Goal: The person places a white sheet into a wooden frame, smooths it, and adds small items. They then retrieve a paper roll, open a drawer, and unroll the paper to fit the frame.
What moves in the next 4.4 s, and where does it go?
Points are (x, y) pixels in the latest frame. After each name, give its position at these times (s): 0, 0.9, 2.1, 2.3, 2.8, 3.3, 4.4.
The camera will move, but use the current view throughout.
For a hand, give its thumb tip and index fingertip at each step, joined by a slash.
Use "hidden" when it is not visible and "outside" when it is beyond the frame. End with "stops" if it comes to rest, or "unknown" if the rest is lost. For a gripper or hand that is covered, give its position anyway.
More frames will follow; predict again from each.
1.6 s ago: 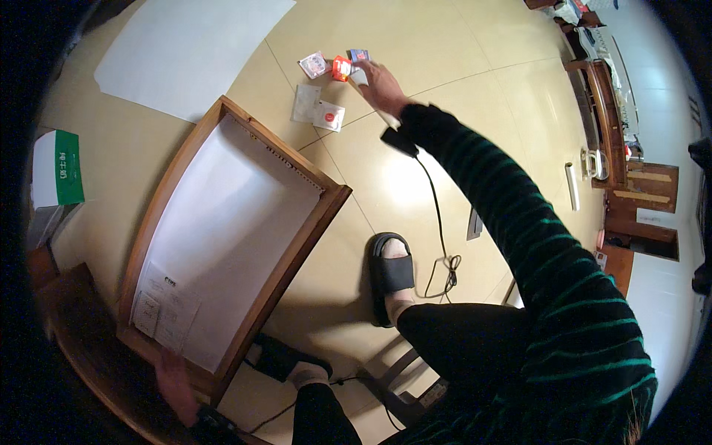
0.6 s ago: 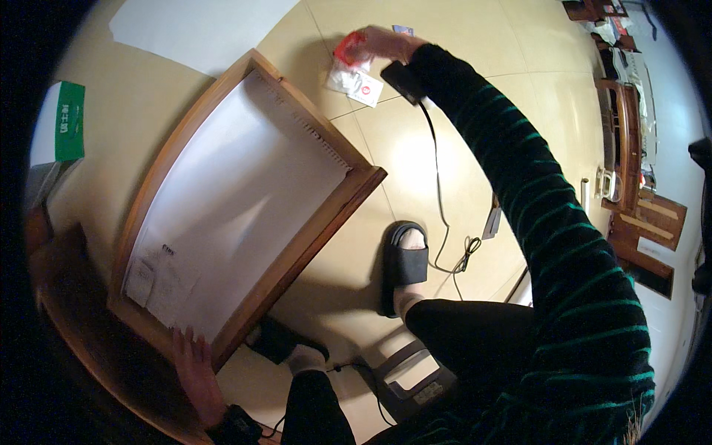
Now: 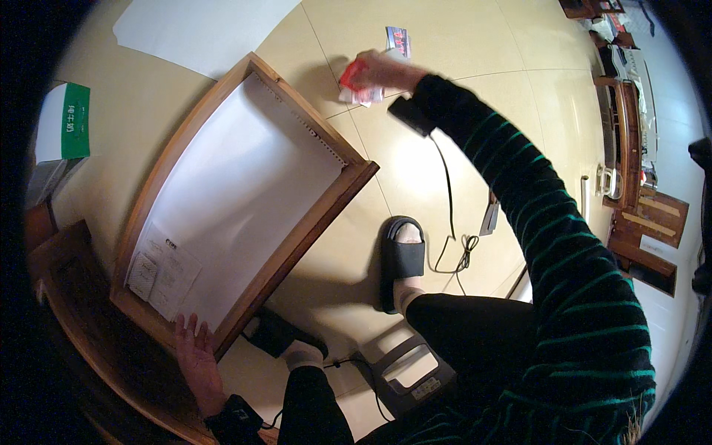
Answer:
bunch of red and white sachets: (356, 80) (197, 246) (157, 254) stops
small blue and red pack: (398, 40) (398, 40) (398, 40) (398, 40) (392, 43) (369, 38) (254, 344)
long translucent white case: (396, 56) (396, 56) (407, 63) (428, 36) (408, 32) (383, 21) (231, 294)
left hand: (181, 333)/(181, 314) (186, 294)/(189, 265) (155, 328)/(157, 312) (157, 330)/(161, 317) (162, 338)/(169, 323) (166, 340)/(171, 326) (172, 335)/(231, 292)
right hand: (353, 81)/(352, 71) (184, 253)/(188, 249) (402, 77)/(418, 69) (398, 49)/(411, 62) (395, 48)/(405, 50) (371, 34)/(391, 34) (241, 329)/(228, 294)

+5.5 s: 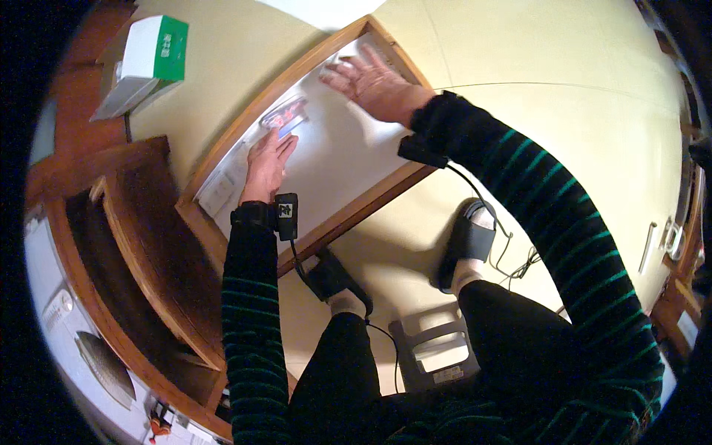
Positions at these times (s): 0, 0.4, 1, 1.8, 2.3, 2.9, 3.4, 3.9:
large paper-lined wooden drawer: (317, 145) (317, 145) (317, 160) (280, 167) (280, 167) (280, 167) (280, 167) (293, 185)
small blue and red pack: (285, 117) (252, 192) stops
long translucent white case: (328, 127) (318, 114) stops
left hand: (273, 131)/(280, 132) (223, 255)/(217, 252) (235, 259)/(230, 259) (221, 206)/(224, 187) (183, 321)/(189, 309) (239, 377)/(241, 361) (207, 259)/(207, 242) (239, 198)/(239, 185)
right hand: (357, 95)/(329, 79) (441, 205)/(426, 200) (398, 175)/(392, 182) (586, 181)/(570, 170) (598, 272)/(590, 264) (622, 282)/(608, 260) (464, 217)/(450, 204) (405, 139)/(436, 137)

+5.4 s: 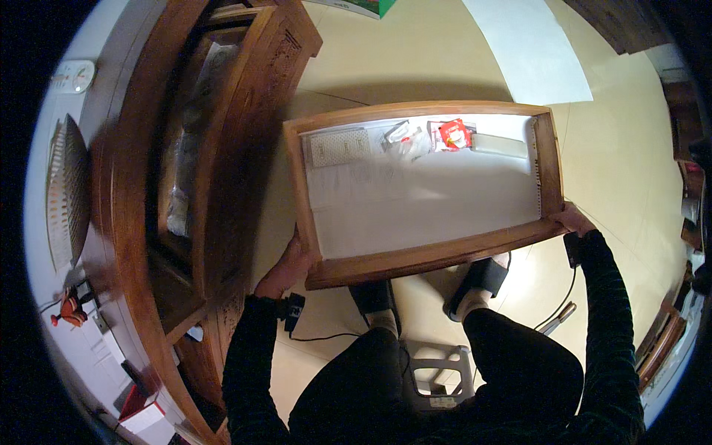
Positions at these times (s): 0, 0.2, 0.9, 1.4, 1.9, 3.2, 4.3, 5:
large paper-lined wooden drawer: (423, 191) (423, 198) (433, 204) (451, 223) (461, 216) (423, 236) (410, 251) (410, 251)
left hand: (319, 253)/(310, 220) (321, 280)/(314, 254) (380, 330)/(365, 316) (412, 337)/(398, 323) (412, 329)/(395, 319) (378, 321)/(373, 300) (327, 332)/(325, 321) (311, 330)/(308, 318)
right hand: (549, 218)/(547, 208) (557, 212)/(553, 200) (560, 178)/(555, 165) (564, 166)/(556, 151) (566, 170)/(561, 149) (482, 241)/(457, 226) (580, 221)/(571, 202) (602, 326)/(601, 317)

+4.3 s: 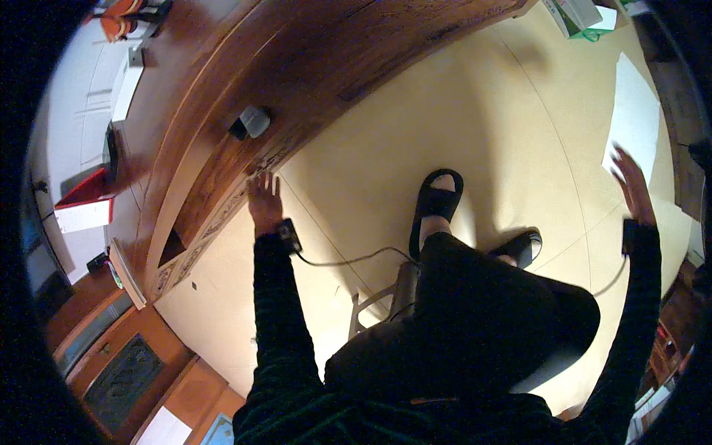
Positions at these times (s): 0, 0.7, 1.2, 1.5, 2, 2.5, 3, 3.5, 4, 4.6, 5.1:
small carved wooden drawer: (247, 189) (242, 194) (246, 225) (271, 220) hidden hidden hidden hidden hidden hidden hidden
left hand: (250, 179)/(257, 168) (240, 182)/(245, 169) (266, 207)/(265, 198) (260, 188)/(263, 176) (272, 142)/(278, 135) (279, 83)/(290, 74) outside unknown
right hand: (631, 173)/(621, 151) (588, 369)/(588, 359) (594, 365)/(597, 354) (582, 382)/(587, 365) (571, 382)/(569, 376) (559, 377)/(556, 371) (538, 363)/(537, 354) (486, 381)/(484, 375) (469, 392)/(461, 389) (421, 384)/(427, 382) (445, 382)/(444, 377)

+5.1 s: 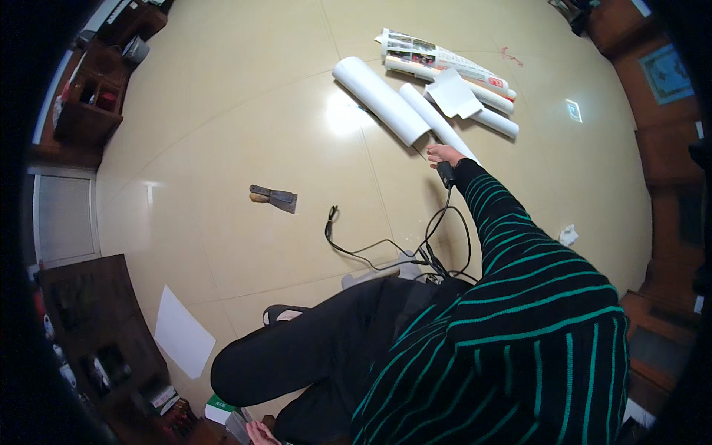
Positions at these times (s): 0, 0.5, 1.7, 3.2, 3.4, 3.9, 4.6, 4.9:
grey plastic stool: (384, 273) (384, 273) (384, 273) (400, 322) (424, 329) (442, 253) (305, 115) (363, 14)
left hand: (255, 427)/(248, 422) outside/(243, 443) (234, 395)/(233, 388) (197, 388)/(198, 383) (165, 372)/(165, 365) (119, 274)/(126, 276) (135, 49)/(138, 50) (179, 15)/(182, 18)
right hand: (429, 149)/(427, 148) (370, 144)/(373, 148) (239, 246)/(247, 241) (381, 331)/(410, 336) (398, 344)/(431, 345) (405, 268)/(441, 291) (304, 110)/(338, 165) (358, 15)/(381, 45)

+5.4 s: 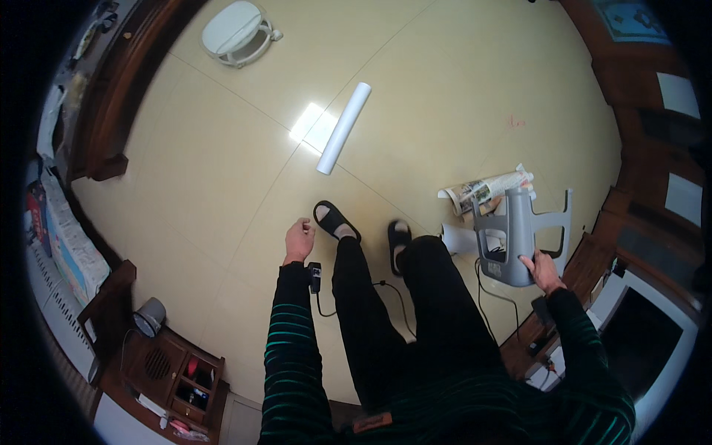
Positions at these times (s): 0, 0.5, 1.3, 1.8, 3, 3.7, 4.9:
grey plastic stool: (518, 237) (512, 215) (373, 99) (215, 126) (210, 123) (201, 120) (179, 114)
white paper roll: (344, 128) (343, 122) (154, 289) (120, 263) (90, 167) (89, 122) (123, 121)
left hand: (312, 228)/(308, 223) (338, 163)/(325, 152) (198, 330)/(209, 324) (154, 304)/(171, 301) (109, 222)/(114, 234) (104, 170)/(102, 179) (135, 155)/(132, 156)
right hand: (522, 259)/(530, 252) (512, 229)/(523, 221) (386, 139)/(378, 82) (185, 151)/(192, 134) (273, 36)/(276, 36) (205, 86)/(206, 85) (178, 65)/(182, 66)

